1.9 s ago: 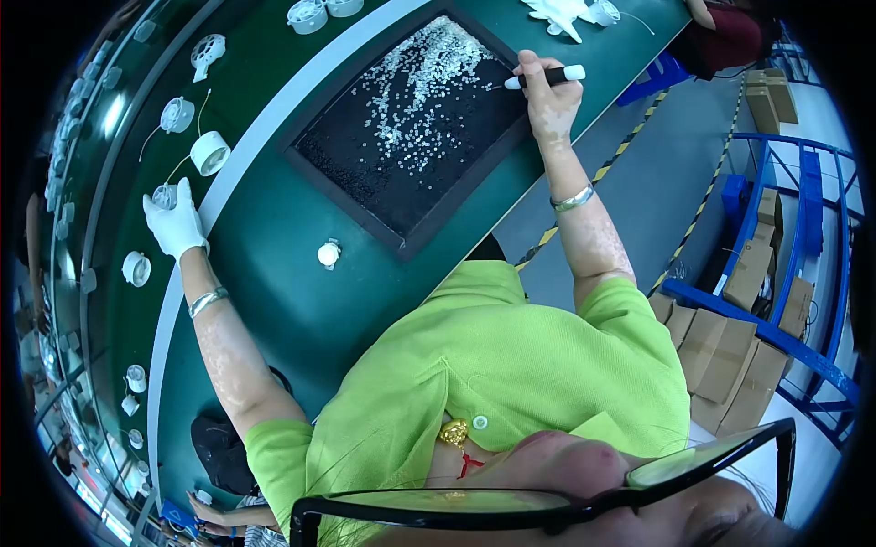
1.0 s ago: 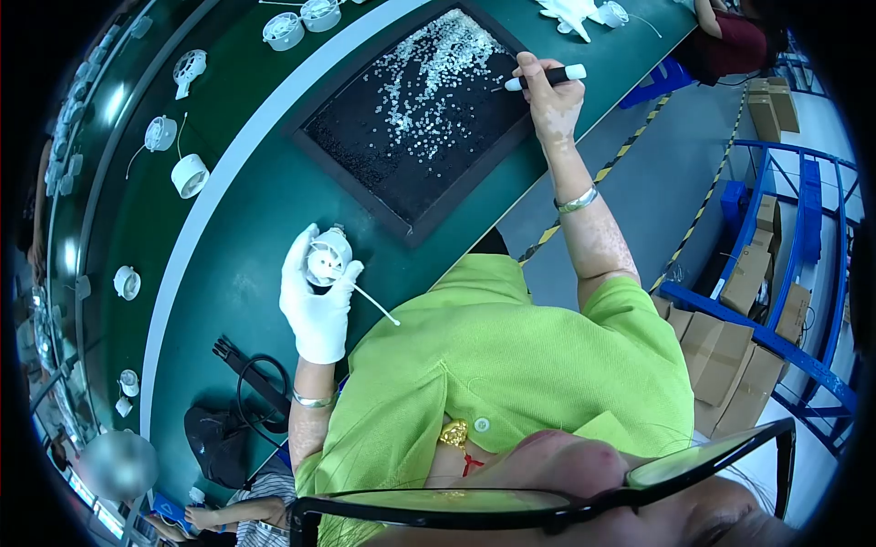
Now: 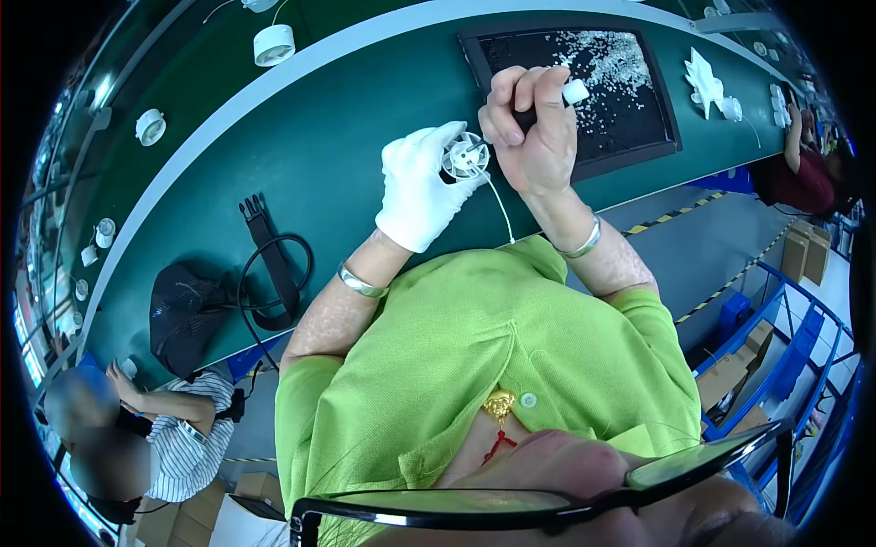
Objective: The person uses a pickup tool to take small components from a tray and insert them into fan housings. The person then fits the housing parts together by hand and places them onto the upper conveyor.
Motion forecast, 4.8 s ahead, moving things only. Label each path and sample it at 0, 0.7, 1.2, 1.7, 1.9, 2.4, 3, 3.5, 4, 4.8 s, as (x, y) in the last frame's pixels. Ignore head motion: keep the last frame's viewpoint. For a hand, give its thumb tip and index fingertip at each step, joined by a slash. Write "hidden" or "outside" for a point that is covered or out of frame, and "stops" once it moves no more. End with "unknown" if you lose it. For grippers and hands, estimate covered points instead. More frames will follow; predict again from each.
black and white pickup tool: (545, 105) (494, 161) (585, 126) (679, 165) (696, 168) (697, 145) (678, 126) (671, 121) (670, 134) (669, 142)
white fan housing with wire: (465, 156) (450, 165) (430, 132) (310, 46) (261, 21) stops
white fan housing with wire: (259, 3) (259, 3) (259, 3) (259, 3) (259, 3) (154, 47) (354, 123) (355, 123) (358, 126) (363, 138)
left hand: (477, 175)/(463, 129) (471, 177)/(464, 143) (457, 141)/(431, 108) (264, 4)/outside (179, 11)/(155, 26) (185, 31)/(161, 40) (405, 124)/(363, 92) (407, 121)/(365, 89) (409, 124)/(371, 92) (418, 137)/(381, 95)
right hand: (578, 74)/(527, 115) (439, 145)/(462, 166) (598, 84)/(572, 122) (702, 136)/(674, 158) (734, 159)/(698, 165) (712, 132)/(684, 126) (678, 101)/(660, 112) (665, 97)/(653, 110) (659, 111)/(655, 116) (661, 126)/(654, 121)

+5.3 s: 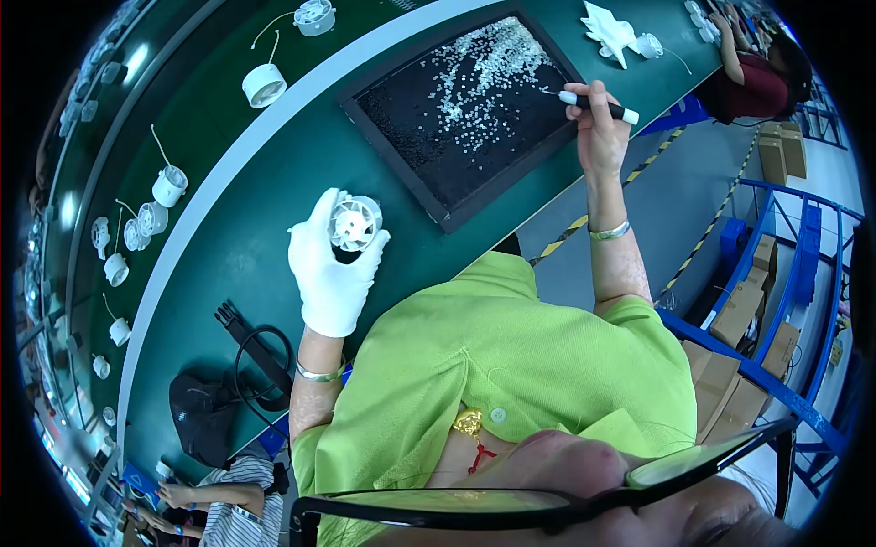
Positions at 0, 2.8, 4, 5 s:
black and white pickup tool: (598, 107) (523, 186) (528, 167) (632, 127)
white fan housing with wire: (170, 186) (170, 186) (212, 238) (229, 236)
white fan housing with wire: (152, 217) (152, 217) (240, 270) (252, 267)
white fan housing with wire: (315, 16) (315, 16) (315, 16) (85, 198)
left hand: (375, 238)/(337, 194) (95, 282)/(80, 264) (242, 290)/(227, 255) (123, 175)/(78, 182)
right hand: (596, 86)/(571, 89) (502, 139)/(507, 187) (520, 123)/(513, 166) (648, 104)/(612, 110)

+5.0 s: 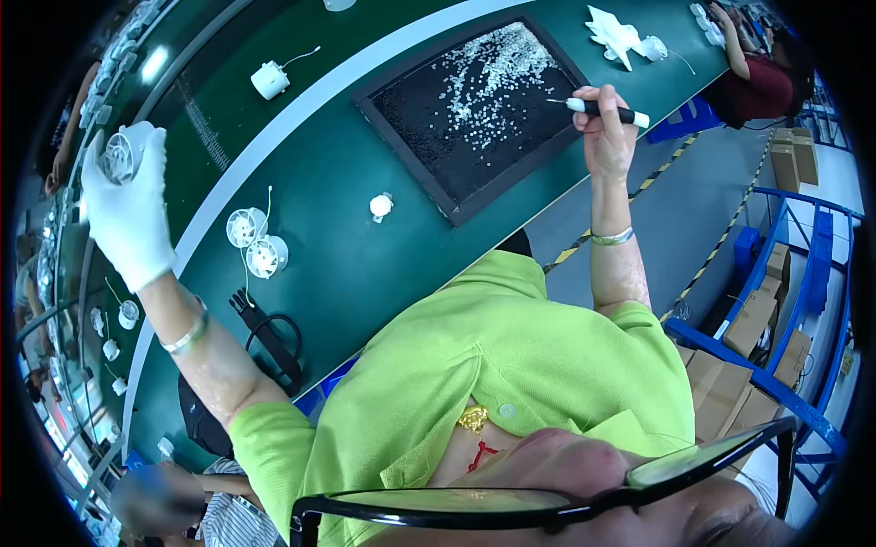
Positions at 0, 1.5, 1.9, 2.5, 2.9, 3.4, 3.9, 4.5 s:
black and white pickup tool: (606, 111) (561, 87) (551, 86) (527, 92) (407, 156) (389, 181) (382, 203) (584, 111)
white fan housing with wire: (125, 155) (335, 185) (336, 186) (389, 202) (389, 203) (388, 206) (391, 208) hidden
left hand: (164, 140)/(118, 143) (356, 188)/(317, 163) (356, 192)/(318, 166) (400, 223)/(371, 184) (400, 216)/(371, 184) (397, 214)/(371, 190) (395, 223)/(373, 195) (278, 73)/(251, 69)
right hand: (618, 88)/(587, 98) (543, 65)/(540, 79) (528, 70)/(528, 82) (561, 55)/(508, 90) (420, 108)/(403, 157) (363, 169)/(382, 194) (345, 196)/(370, 209) (628, 97)/(569, 104)

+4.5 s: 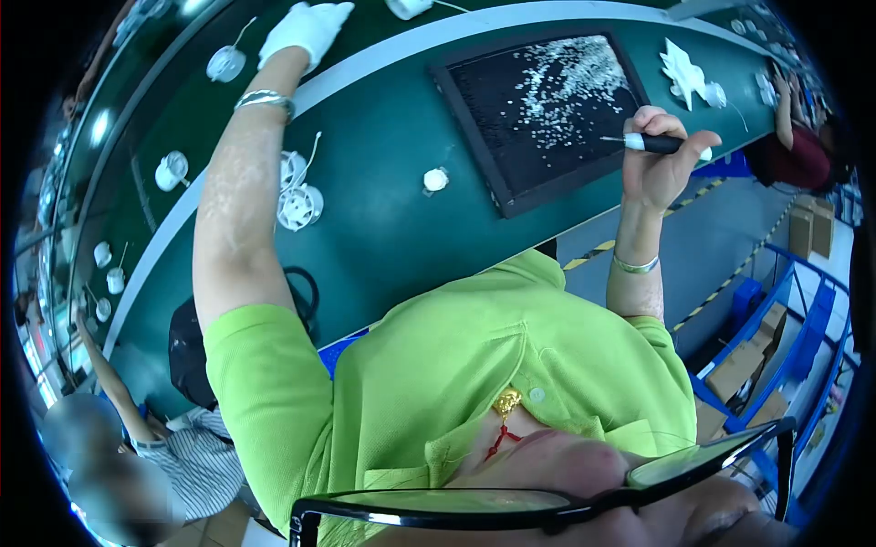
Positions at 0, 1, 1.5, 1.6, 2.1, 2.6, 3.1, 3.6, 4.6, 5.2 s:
black and white pickup tool: (664, 145) (667, 120) (660, 117) (659, 115) (652, 113) (653, 111) (627, 106) (504, 109) (476, 144) (461, 140)
white fan housing with wire: (226, 63) (311, 53) (405, 168) (406, 167) (406, 161) (407, 160) (441, 174) (445, 164) (443, 168) (436, 174)
left hand: (351, 22)/(321, 12) (351, 63)/(306, 26) (414, 178)/(391, 139) (414, 178)/(390, 140) (416, 178)/(388, 137) (414, 179)/(387, 138) (449, 195)/(432, 152) (456, 183)/(440, 145) (453, 178)/(440, 146) (453, 176)/(435, 152)
right hand: (705, 145)/(651, 134) (665, 96)/(648, 107) (653, 94)/(642, 106) (650, 91)/(640, 104) (642, 90)/(634, 97) (642, 89)/(631, 96) (666, 91)/(623, 100) (558, 60)/(499, 103) (459, 118)/(461, 154) (442, 117)/(446, 149)

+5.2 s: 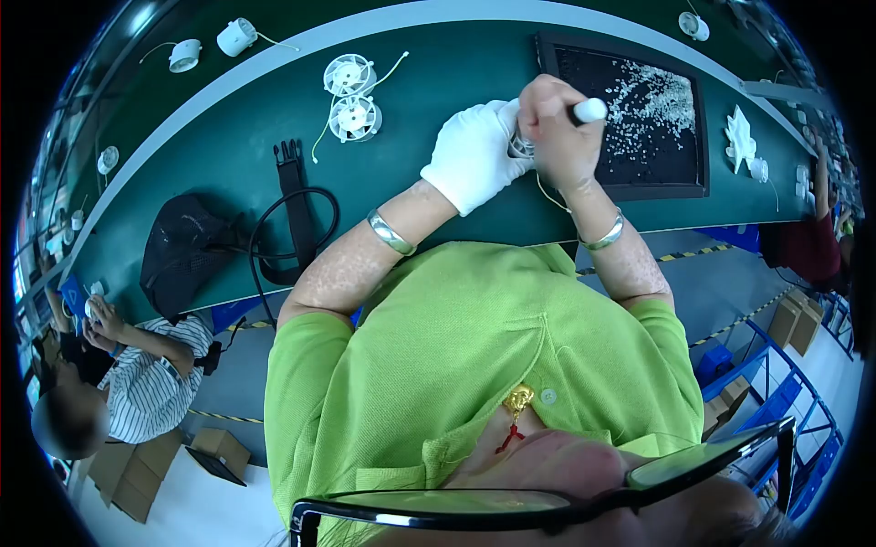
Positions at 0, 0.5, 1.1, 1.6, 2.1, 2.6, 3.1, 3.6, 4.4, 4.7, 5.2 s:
black and white pickup tool: (565, 118) (721, 195) (733, 208) (718, 168) (711, 165) (707, 160) (717, 170) (647, 130) (569, 145) (560, 145) (711, 172)
white fan housing with wire: (523, 141) outside (170, 65) stops
white fan housing with wire: hidden hidden hidden (597, 78) (556, 91) (556, 90) (576, 102) (548, 137) (532, 140) (530, 144) (438, 44)
left hand: (526, 152)/(517, 121) outside outside (533, 85)/(528, 40) (512, 108)/(497, 63) (513, 109)/(501, 64) (528, 124)/(515, 75) (531, 162)/(535, 117) (532, 155)/(535, 128) (530, 160)/(529, 134) (554, 27)/outside
right hand: (557, 88)/(545, 120) (756, 209)/(715, 186) (750, 197)/(728, 188) (720, 146)/(703, 152) (714, 142)/(700, 147) (704, 137)/(691, 144) (725, 151)/(706, 147) (692, 120)/(636, 127) (542, 115)/(547, 141) (528, 117)/(538, 145) (757, 191)/(702, 159)

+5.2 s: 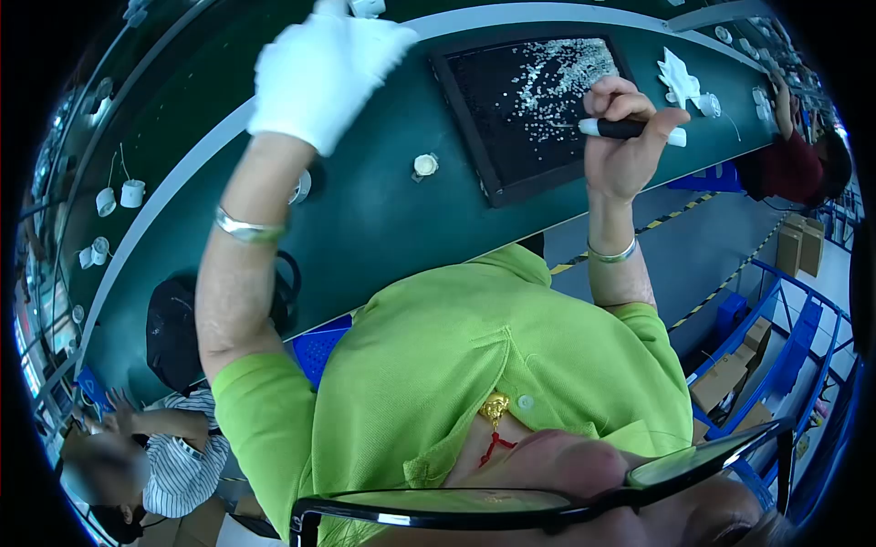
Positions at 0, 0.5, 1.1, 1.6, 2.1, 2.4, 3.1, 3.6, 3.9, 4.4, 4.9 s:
black and white pickup tool: (630, 130) (658, 148) (677, 150) (654, 120) (645, 117) (643, 115) (631, 111) (496, 114) (489, 116) (459, 153) (483, 125)
white fan housing with wire: (273, 149) (273, 149) (262, 108) (397, 128) (393, 129) (393, 130) (445, 154) (443, 156) (444, 155) (439, 165) (443, 153)
white fan housing with wire: (307, 111) (226, 75) (244, 64) stops
left hand: (399, 49)/(341, 10) (228, 55)/(192, 50) (284, 115)/(253, 104) (411, 143)/(392, 104) (414, 138)/(378, 101) (413, 139)/(378, 103) (450, 172)/(437, 127) (455, 171)/(441, 129) (453, 172)/(439, 131) (449, 173)/(441, 143) (452, 166)/(434, 130)
right hand: (693, 131)/(613, 120) (676, 130)/(647, 127) (693, 135)/(669, 132) (648, 96)/(635, 110) (635, 92)/(628, 105) (634, 94)/(625, 99) (674, 104)/(621, 101) (532, 82)/(483, 112) (516, 82)/(476, 115) (427, 133)/(442, 157) (462, 111)/(458, 135)

